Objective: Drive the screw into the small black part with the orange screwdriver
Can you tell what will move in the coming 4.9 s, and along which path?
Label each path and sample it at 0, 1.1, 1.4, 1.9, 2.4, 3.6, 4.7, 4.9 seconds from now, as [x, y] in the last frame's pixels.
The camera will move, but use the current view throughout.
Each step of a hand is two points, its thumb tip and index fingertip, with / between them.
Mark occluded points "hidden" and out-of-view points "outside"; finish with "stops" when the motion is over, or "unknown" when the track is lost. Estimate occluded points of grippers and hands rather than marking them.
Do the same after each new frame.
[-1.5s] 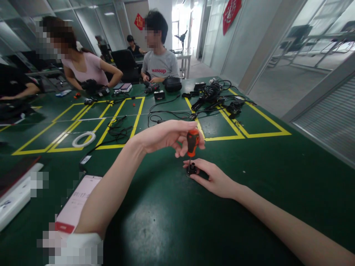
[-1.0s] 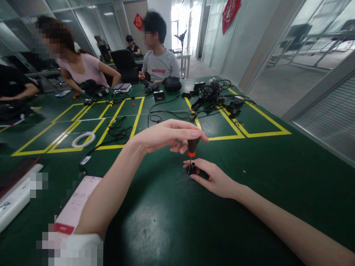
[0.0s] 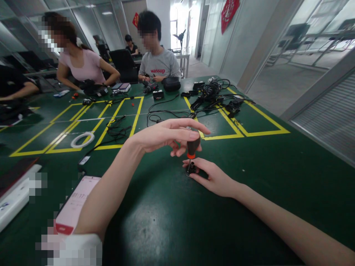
left hand: [203, 138]/[208, 137] [202, 131]/[198, 143] [203, 137]/[203, 144] [203, 136]/[208, 139] [202, 130]/[197, 144] [206, 137]/[200, 144] [211, 122]/[197, 159] [208, 135]/[202, 149]

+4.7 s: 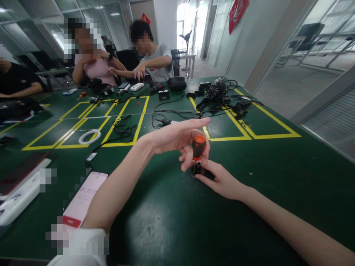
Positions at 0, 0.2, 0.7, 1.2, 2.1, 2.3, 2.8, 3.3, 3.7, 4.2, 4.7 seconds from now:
left hand: [222, 123]/[205, 159] [218, 135]/[210, 150] [220, 129]/[208, 154] [217, 128]/[215, 143] [222, 131]/[204, 152] [213, 133]/[205, 144] [217, 138]/[209, 142] [212, 141]/[212, 145] [212, 132]/[210, 140] [215, 139]/[207, 143] [215, 129]/[210, 145]

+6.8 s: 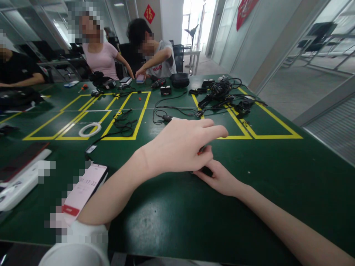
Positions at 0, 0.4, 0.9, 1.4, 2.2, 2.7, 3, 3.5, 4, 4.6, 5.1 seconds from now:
left hand: [206, 145]/[219, 140] [205, 147]/[222, 140] [207, 144]/[225, 137] [205, 142]/[227, 134] [208, 142]/[225, 134] [206, 142]/[226, 136] [206, 142]/[223, 137] [210, 143]/[228, 133] [211, 146]/[224, 132] [206, 143]/[224, 136] [204, 145]/[222, 140]

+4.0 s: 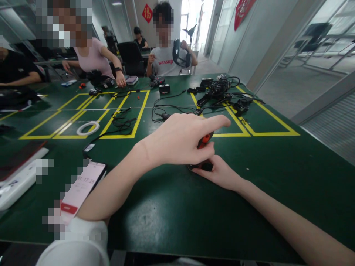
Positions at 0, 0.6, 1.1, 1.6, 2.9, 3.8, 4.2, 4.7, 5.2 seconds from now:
left hand: [210, 142]/[223, 128] [205, 140]/[223, 132] [203, 141]/[220, 136] [205, 136]/[223, 134] [201, 138]/[221, 134] [203, 140]/[220, 135] [204, 141]/[222, 138] [206, 137]/[218, 134] [204, 143]/[222, 137]

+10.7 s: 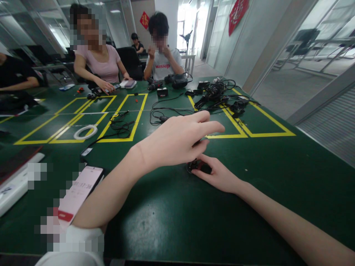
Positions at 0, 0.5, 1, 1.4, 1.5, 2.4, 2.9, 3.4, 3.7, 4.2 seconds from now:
left hand: [203, 139]/[218, 134] [203, 141]/[219, 135] [201, 141]/[220, 137] [203, 144]/[222, 137] [202, 142]/[224, 138] [206, 128]/[222, 136] [204, 129]/[212, 137] [207, 126]/[205, 139] [207, 132]/[211, 132] [209, 125]/[205, 135]

